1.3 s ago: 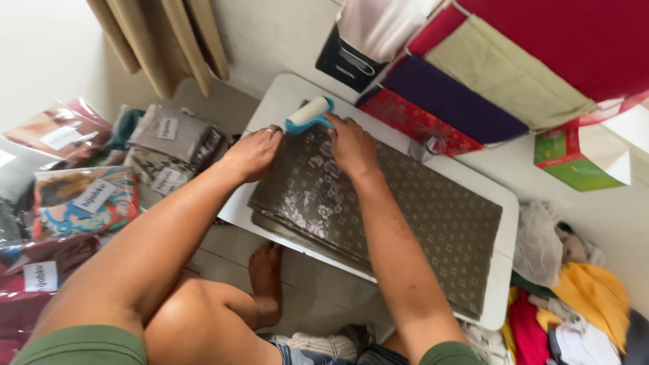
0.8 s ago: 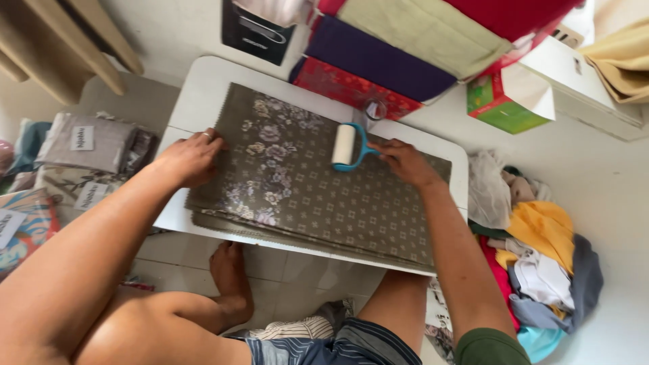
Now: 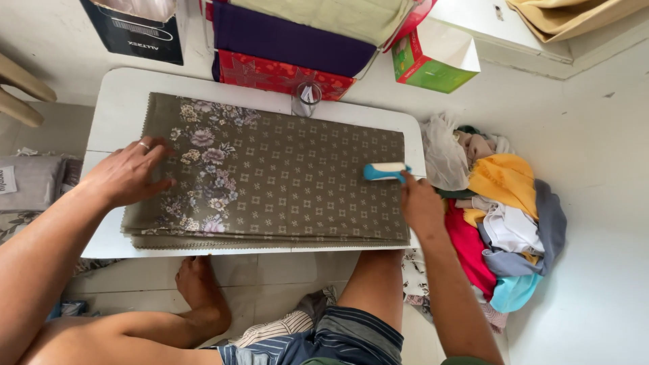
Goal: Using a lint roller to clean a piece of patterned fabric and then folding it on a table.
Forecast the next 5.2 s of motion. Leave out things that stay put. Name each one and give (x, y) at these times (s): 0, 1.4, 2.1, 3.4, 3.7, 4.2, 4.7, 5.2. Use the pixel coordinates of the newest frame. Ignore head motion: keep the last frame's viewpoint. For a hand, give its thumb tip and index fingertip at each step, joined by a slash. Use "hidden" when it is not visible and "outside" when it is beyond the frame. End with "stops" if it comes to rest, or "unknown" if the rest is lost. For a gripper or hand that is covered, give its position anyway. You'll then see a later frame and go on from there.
blue lint roller: (389, 172) (322, 175) (178, 172) (168, 227) (188, 226) (399, 218) (451, 95) (450, 71)
left hand: (171, 183)/(169, 154) (140, 191)/(154, 163) (117, 178)/(128, 138) (139, 177)/(144, 148) (153, 190)/(167, 172) (156, 200)/(170, 180) (164, 165)/(171, 142) (187, 128)/(197, 108)
right hand: (404, 185)/(403, 171) (345, 177)/(328, 171) (208, 183)/(184, 168) (197, 243)/(172, 229) (221, 238)/(199, 225) (427, 227)/(412, 213) (480, 125)/(486, 100) (410, 96)/(427, 76)

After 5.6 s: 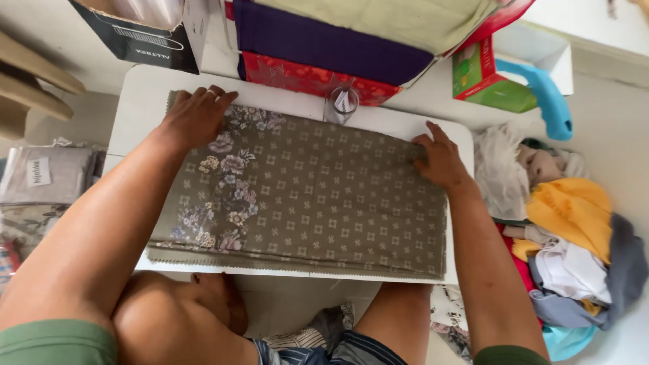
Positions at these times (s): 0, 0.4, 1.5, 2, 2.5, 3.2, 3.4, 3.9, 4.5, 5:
blue lint roller: (527, 81) (527, 81) (527, 81) (527, 81) (527, 81) (527, 81) (527, 81) (527, 81) (527, 72) (421, 218)
olive floral patterned fabric: (306, 193) (308, 225) (291, 186) (286, 208) (296, 198) (293, 193) stops
left hand: (218, 121)/(231, 99) (190, 193)/(190, 186) (159, 248)/(170, 243) (213, 202)/(213, 170) (227, 194)/(212, 145) (187, 170)/(188, 142) (193, 166)/(190, 131) (218, 188)/(209, 145) (226, 209)/(219, 180) (228, 213)/(229, 175)
right hand: (417, 162)/(416, 141) (460, 236)/(460, 237) (428, 257)/(419, 252) (369, 207)/(388, 171) (390, 192)/(418, 161) (379, 269)/(401, 235) (399, 239)/(425, 207) (517, 185)/(533, 163) (560, 116)/(555, 110) (456, 231)/(452, 220)

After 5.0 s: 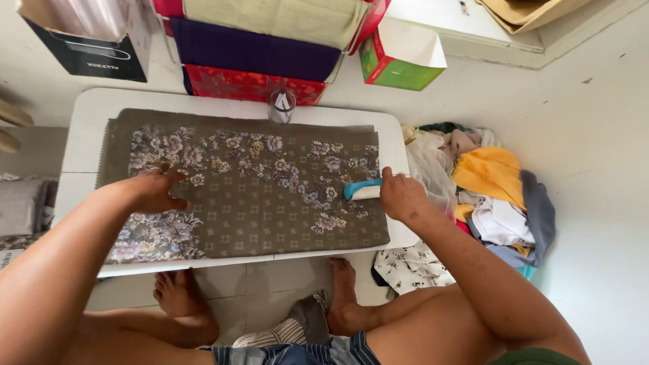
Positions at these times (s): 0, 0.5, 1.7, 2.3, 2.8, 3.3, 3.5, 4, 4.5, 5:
blue lint roller: (367, 190) (363, 135) (320, 157) (179, 131) (164, 132) (352, 150) (390, 155) (331, 174) (350, 175) (210, 172)
left hand: (190, 207)/(188, 175) (178, 207)/(178, 185) (162, 204)/(153, 186) (164, 202)/(155, 187) (160, 209)/(144, 195) (154, 205)/(133, 201) (150, 205)/(128, 198) (155, 199)/(140, 186) (133, 194)/(119, 174) (152, 173)/(141, 161)
right hand: (393, 191)/(389, 184) (373, 152)/(377, 132) (346, 159)/(331, 147) (200, 127)/(181, 117) (187, 131)/(169, 121) (376, 147)/(361, 140) (414, 154)/(398, 147) (358, 179)/(341, 166) (376, 180)/(360, 166) (228, 170)/(212, 164)

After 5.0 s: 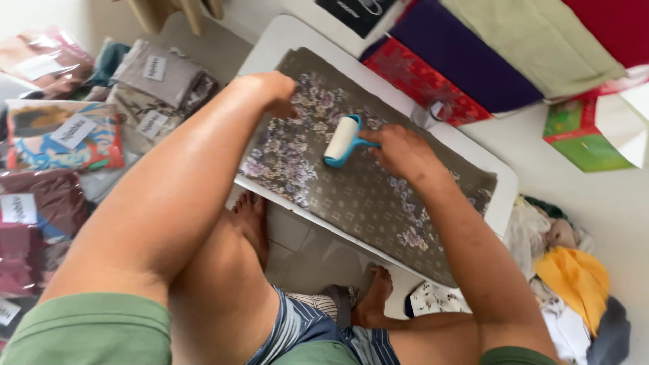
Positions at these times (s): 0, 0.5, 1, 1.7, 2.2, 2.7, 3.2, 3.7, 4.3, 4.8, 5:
blue lint roller: (348, 141) (286, 109) (420, 196) (428, 208) (292, 155) (297, 167) (441, 254) (414, 244) (247, 156) (356, 223) (422, 260)
left hand: (298, 115)/(290, 99) (289, 97)/(289, 57) (284, 142)/(281, 123) (285, 127)/(282, 100) (298, 119)/(292, 99) (273, 128)/(274, 126) (273, 150)/(269, 142) (287, 131)/(277, 122) (284, 129)/(277, 111) (280, 137)/(279, 118) (284, 140)/(279, 122)
right hand: (373, 151)/(359, 137) (312, 125)/(300, 104) (447, 217)/(435, 196) (458, 224)/(439, 205) (318, 167)/(300, 148) (321, 194)/(311, 170) (469, 277)/(452, 255) (441, 263)/(421, 242) (270, 176)/(254, 154) (380, 248)/(368, 226) (443, 285)/(433, 261)

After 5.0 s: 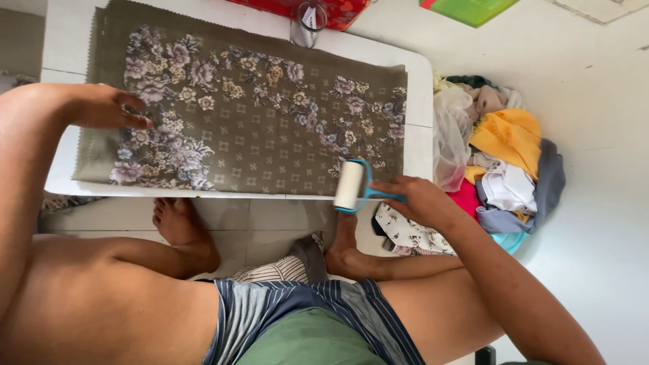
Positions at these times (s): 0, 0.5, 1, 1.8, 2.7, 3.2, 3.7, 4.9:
blue lint roller: (358, 188) (390, 194) (389, 88) (387, 195) (358, 71) (348, 199) (323, 89) (284, 136)
left hand: (153, 126)/(143, 106) (171, 115)/(164, 95) (174, 122)/(169, 104) (182, 120)/(174, 101) (174, 120)/(168, 103) (163, 129)/(156, 105) (161, 128)/(152, 104) (164, 138)/(150, 118)
right hand: (385, 202)/(368, 184) (406, 210)/(405, 192) (400, 103)/(403, 87) (402, 212)/(404, 195) (362, 91)/(370, 73) (359, 222)/(361, 200) (330, 107)/(334, 91) (284, 160)/(290, 145)

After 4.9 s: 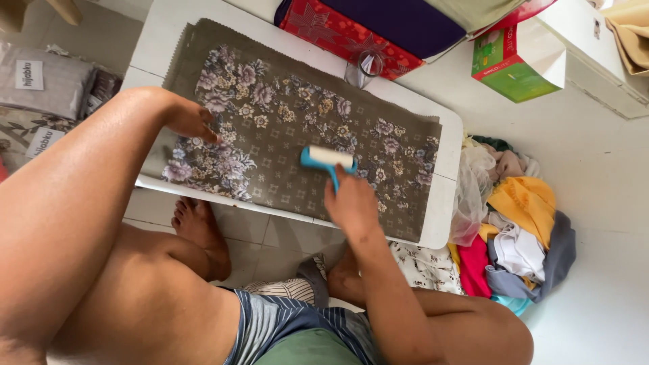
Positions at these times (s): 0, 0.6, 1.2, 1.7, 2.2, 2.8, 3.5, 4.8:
blue lint roller: (330, 162) (331, 118) (290, 202) (304, 68) (268, 180) (252, 173) (254, 185) (252, 175)
left hand: (221, 144)/(209, 123) (217, 138)/(203, 117) (220, 135)/(207, 114) (214, 137)/(202, 120) (214, 134)/(202, 116) (209, 115)/(202, 102) (219, 103)/(209, 84) (208, 114)/(200, 101)
right hand: (326, 185)/(332, 171) (324, 139)/(335, 127) (294, 228)/(298, 208) (299, 85)/(311, 81) (262, 211)/(274, 190) (282, 185)/(263, 167) (280, 212)/(267, 183) (243, 209)/(258, 187)

